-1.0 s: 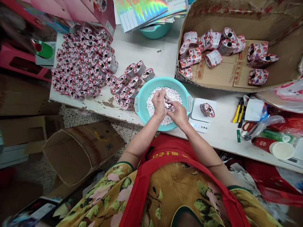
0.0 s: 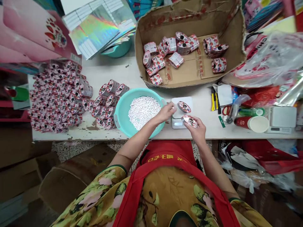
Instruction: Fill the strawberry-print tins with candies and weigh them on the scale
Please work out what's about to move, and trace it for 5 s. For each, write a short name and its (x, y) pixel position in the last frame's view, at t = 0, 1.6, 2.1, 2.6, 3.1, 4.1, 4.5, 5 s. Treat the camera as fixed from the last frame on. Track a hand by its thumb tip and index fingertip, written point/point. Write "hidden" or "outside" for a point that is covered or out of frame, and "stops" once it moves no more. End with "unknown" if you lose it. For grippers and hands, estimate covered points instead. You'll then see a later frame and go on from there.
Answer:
strawberry-print candy tin: (190, 121) (183, 107) stops
strawberry-print candy tin: (176, 60) hidden (173, 83) (158, 111) (152, 114) stops
left hand: (176, 109)/(174, 110) (145, 101)/(144, 101) (158, 118)/(158, 117) unknown

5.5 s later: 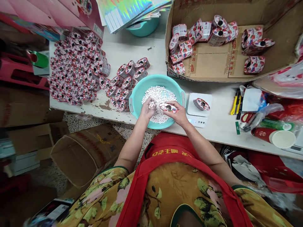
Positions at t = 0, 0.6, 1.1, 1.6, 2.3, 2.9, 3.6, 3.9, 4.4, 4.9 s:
strawberry-print candy tin: (168, 108) (163, 103) (219, 119) (229, 125) (224, 121) (225, 121) (222, 118) stops
left hand: (153, 95)/(153, 101) (151, 97)/(151, 97) (195, 103)/(193, 104) (205, 105)/(203, 103) (189, 100)/(185, 102) (206, 106)/(202, 104) (204, 110)/(200, 107) (205, 102)/(201, 103) (201, 101)/(198, 103) (203, 108)/(203, 105)
right hand: (162, 112)/(165, 104) (158, 107)/(160, 100) (213, 120)/(219, 115) (225, 124)/(232, 120) (219, 120)/(226, 116) (222, 120)/(228, 117) (217, 117)/(223, 114) stops

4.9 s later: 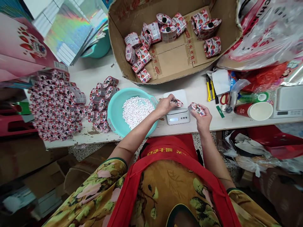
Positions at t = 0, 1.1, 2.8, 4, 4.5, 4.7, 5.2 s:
strawberry-print candy tin: (177, 103) (180, 103) (90, 126) stops
strawberry-print candy tin: (197, 110) (194, 106) (178, 103) stops
strawberry-print candy tin: (144, 76) (144, 76) (140, 75) (156, 112) (141, 118) stops
left hand: (176, 105)/(174, 102) (175, 105)/(173, 102) (136, 119)/(134, 117) (132, 110)/(140, 110) (114, 111)/(122, 111) (117, 111)/(122, 112) (122, 107)/(126, 110)
right hand: (191, 111)/(198, 105) (188, 107)/(194, 102) (138, 70)/(139, 68) (157, 114)/(155, 106) (138, 122)/(136, 115) (135, 122)/(135, 115) (136, 122)/(139, 117)

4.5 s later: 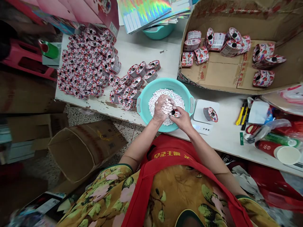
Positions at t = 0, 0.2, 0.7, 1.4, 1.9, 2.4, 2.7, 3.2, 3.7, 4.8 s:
strawberry-print candy tin: (175, 113) (173, 112) (174, 112) (175, 113) (177, 112) (179, 115) (180, 117) (179, 116) (186, 136) (218, 139)
left hand: (165, 97)/(167, 100) (168, 97)/(167, 100) (174, 96)/(170, 100) (176, 95)/(173, 101) (179, 96)/(176, 102) (171, 88)/(171, 98) (166, 96)/(165, 104) (170, 106)/(169, 104) (181, 106)/(180, 104) (208, 106)/(206, 106)
right hand: (171, 116)/(171, 108) (168, 115)/(169, 108) (169, 115)/(171, 111) (171, 116)/(173, 112) (172, 115)/(174, 111) (174, 119)/(175, 111) (178, 121)/(178, 112) (178, 120)/(179, 113) (189, 142)/(189, 133) (220, 141)/(222, 135)

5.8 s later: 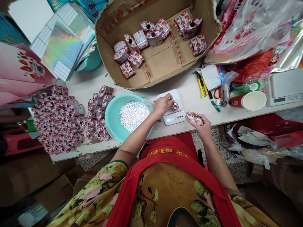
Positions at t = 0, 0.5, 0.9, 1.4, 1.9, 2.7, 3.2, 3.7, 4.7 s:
strawberry-print candy tin: (174, 105) (174, 105) (174, 105) (174, 105) (153, 93) (90, 99) stops
strawberry-print candy tin: (194, 118) (193, 117) (192, 117) (192, 116) (181, 103) (169, 101) stops
strawberry-print candy tin: (136, 59) (136, 59) (136, 59) (136, 59) (136, 59) (135, 60) (135, 94) (137, 123) (134, 121)
left hand: (171, 101)/(171, 100) (168, 100)/(167, 99) (161, 92)/(160, 97) (172, 104)/(172, 104) (146, 100)/(147, 99) (100, 99)/(103, 102) (146, 108)/(146, 104) (149, 125)/(150, 123) (114, 112)/(121, 116)
right hand: (190, 121)/(193, 114) (188, 120)/(192, 113) (188, 119)/(191, 113) (188, 119)/(191, 112) (177, 107)/(182, 99) (135, 64)/(130, 58) (133, 99)/(129, 88) (136, 126)/(133, 118) (133, 125)/(133, 120)

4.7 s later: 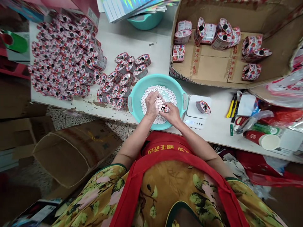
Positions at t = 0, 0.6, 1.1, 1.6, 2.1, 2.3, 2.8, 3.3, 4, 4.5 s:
strawberry-print candy tin: (203, 107) (203, 107) (203, 107) (203, 107) (203, 107) (203, 107) (203, 107) (206, 109) (152, 51) (140, 51)
strawberry-print candy tin: (164, 108) (168, 105) (169, 105) (172, 105) (174, 106) (176, 108) (193, 120) (219, 129) (207, 109) (207, 108)
left hand: (158, 91)/(158, 97) (164, 86)/(163, 95) (166, 84)/(165, 94) (169, 82)/(168, 94) (177, 87)/(173, 98) (168, 82)/(168, 94) (179, 103)/(178, 104) (204, 109)/(205, 108) (151, 59)/(150, 61) (144, 58)/(144, 64)
right hand: (160, 111)/(161, 106) (164, 109)/(165, 104) (166, 108)/(166, 102) (167, 108)/(167, 103) (169, 110)/(169, 104) (170, 110)/(171, 103) (187, 123)/(190, 115) (213, 128)/(217, 124) (202, 110)/(206, 105) (231, 61)/(241, 50)

